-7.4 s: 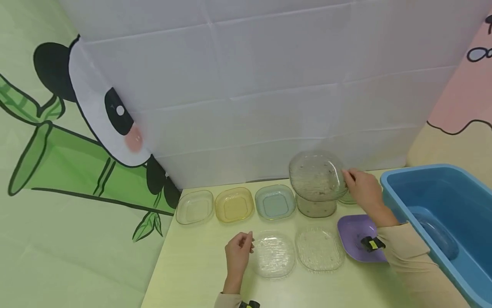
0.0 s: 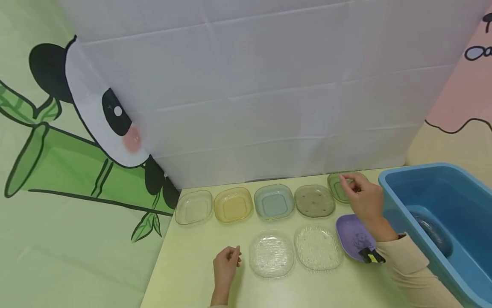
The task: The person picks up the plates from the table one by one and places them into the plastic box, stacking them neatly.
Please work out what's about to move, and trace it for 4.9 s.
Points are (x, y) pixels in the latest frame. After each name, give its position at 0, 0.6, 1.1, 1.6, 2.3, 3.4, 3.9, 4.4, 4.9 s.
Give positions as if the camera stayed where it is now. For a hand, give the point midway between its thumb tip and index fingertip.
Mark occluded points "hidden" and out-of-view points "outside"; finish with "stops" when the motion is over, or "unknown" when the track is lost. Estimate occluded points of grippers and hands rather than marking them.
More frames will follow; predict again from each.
clear ribbed plate: (271, 255) (271, 255) (271, 255) (271, 255) (272, 254) (269, 239) (277, 226) (293, 225) (299, 224)
left hand: (233, 249) (233, 251) (232, 252) (241, 252) (244, 256) (240, 243) (248, 232) (263, 229) (267, 228)
right hand: (334, 178) (333, 215) (338, 221) (339, 223) (339, 226) (338, 226) (336, 226) (332, 226) (322, 225)

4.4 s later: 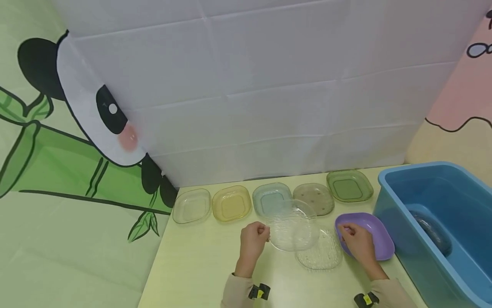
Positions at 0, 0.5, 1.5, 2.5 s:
clear ribbed plate: (292, 225) (298, 224) (296, 224) (307, 194)
right hand: (331, 225) (321, 225) (311, 228) (326, 198)

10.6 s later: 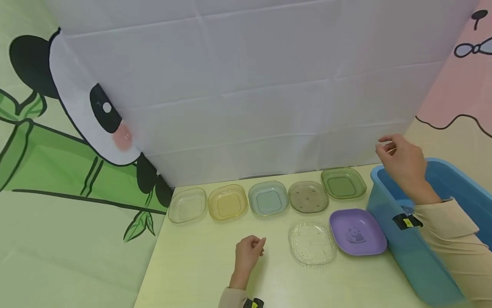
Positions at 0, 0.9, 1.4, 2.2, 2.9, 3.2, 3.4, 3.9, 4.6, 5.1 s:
clear textured plate: (312, 243) (312, 243) (312, 243) (312, 243) (311, 244) (308, 243) (305, 239) (299, 226) (293, 217) (293, 219)
left hand: (257, 241) (266, 237) (276, 237) (284, 241) (281, 243) (278, 242) (275, 239) (267, 224) (261, 219) (262, 221)
right hand: (371, 144) (333, 191) (339, 206) (342, 211) (344, 213) (343, 214) (342, 214) (340, 216) (333, 212) (317, 216)

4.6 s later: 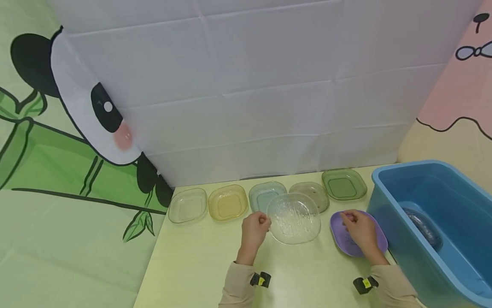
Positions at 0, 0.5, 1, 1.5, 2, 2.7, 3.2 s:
clear textured plate: (294, 218) (294, 220) (296, 224) (297, 224) (299, 218) (333, 182) (399, 174)
right hand: (333, 213) (318, 217) (310, 223) (311, 223) (314, 217) (353, 182) (416, 167)

